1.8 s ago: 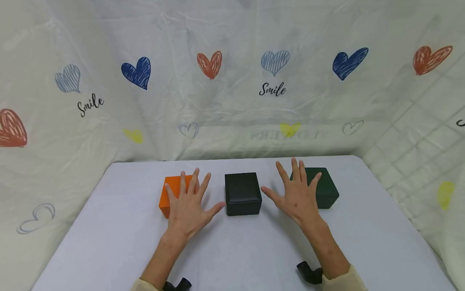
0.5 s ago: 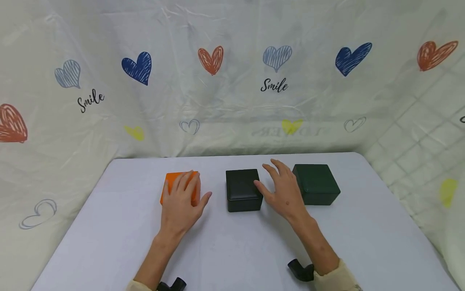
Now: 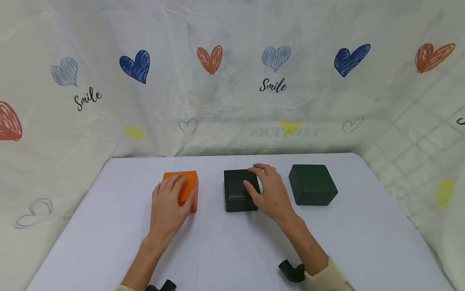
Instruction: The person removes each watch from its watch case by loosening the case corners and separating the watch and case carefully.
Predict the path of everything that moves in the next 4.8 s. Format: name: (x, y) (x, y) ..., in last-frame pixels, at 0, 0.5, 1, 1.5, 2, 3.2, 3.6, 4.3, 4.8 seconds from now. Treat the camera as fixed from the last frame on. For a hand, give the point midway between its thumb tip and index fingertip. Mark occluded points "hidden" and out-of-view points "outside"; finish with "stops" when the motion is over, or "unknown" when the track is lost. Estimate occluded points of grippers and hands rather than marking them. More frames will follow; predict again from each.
left hand: (196, 186) (187, 187) (179, 189) (176, 191) stops
right hand: (253, 177) (240, 180) (229, 181) (221, 182) (214, 181) (202, 188) (198, 188) stops

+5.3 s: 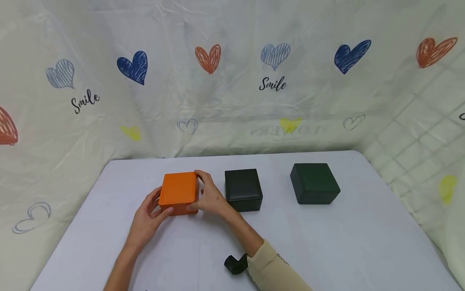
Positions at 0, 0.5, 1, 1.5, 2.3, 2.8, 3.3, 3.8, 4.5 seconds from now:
right hand: (196, 188) (196, 188) (196, 186) (196, 184) (195, 178) (196, 175) (196, 172) (194, 170) (190, 171)

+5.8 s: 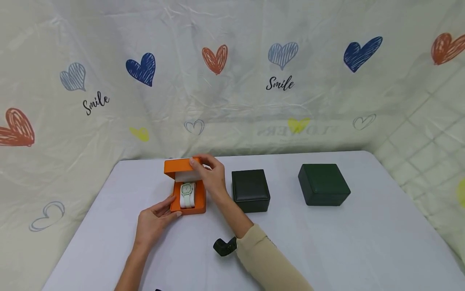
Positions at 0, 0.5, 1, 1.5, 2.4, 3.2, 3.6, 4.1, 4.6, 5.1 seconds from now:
right hand: (197, 159) (199, 154) (199, 152) (199, 151) (201, 154) (204, 164) (198, 175) (195, 181) (194, 184) (194, 188)

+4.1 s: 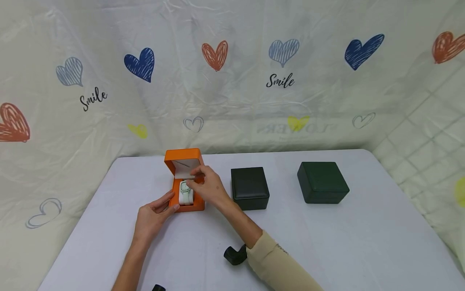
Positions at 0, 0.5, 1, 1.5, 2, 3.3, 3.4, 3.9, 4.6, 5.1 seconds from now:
left hand: (182, 199) (182, 199) (181, 199) (181, 199) (180, 199) (181, 198) (180, 199) (180, 200) (176, 185) (181, 184)
right hand: (194, 179) (194, 182) (193, 185) (191, 189) (189, 192) (189, 185) (189, 184) (189, 183) stops

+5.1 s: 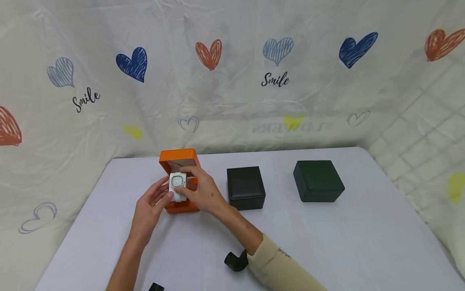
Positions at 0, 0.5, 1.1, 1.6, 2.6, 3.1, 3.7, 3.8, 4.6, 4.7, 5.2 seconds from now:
right hand: (183, 181) (182, 184) (182, 188) (185, 188) (183, 189) (185, 189) (185, 189) (185, 190) (185, 191) (184, 191) (187, 187)

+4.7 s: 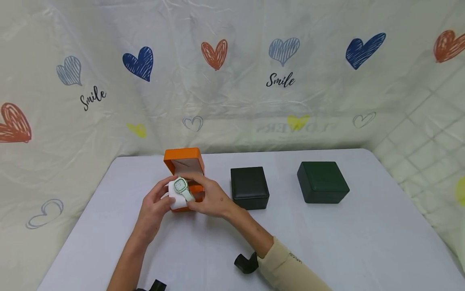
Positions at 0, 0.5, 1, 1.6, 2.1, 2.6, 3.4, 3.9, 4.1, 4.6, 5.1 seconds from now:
pale green wristwatch: (182, 188) (186, 187) (190, 183) (189, 183) (188, 189) (185, 193) (183, 201) (183, 205) (183, 207) (183, 210) (184, 213)
white watch cushion: (177, 196) (179, 195) (177, 195) (168, 196) (169, 204) (170, 213) (169, 222) (167, 226) (168, 228) (167, 230) (168, 233)
left hand: (181, 188) (182, 189) (180, 186) (178, 188) (186, 192) (189, 194) (187, 201) (186, 206) (187, 208) (186, 211) (188, 215)
right hand: (188, 190) (192, 186) (195, 181) (195, 180) (194, 184) (193, 191) (192, 200) (192, 204) (192, 206) (192, 210) (193, 213)

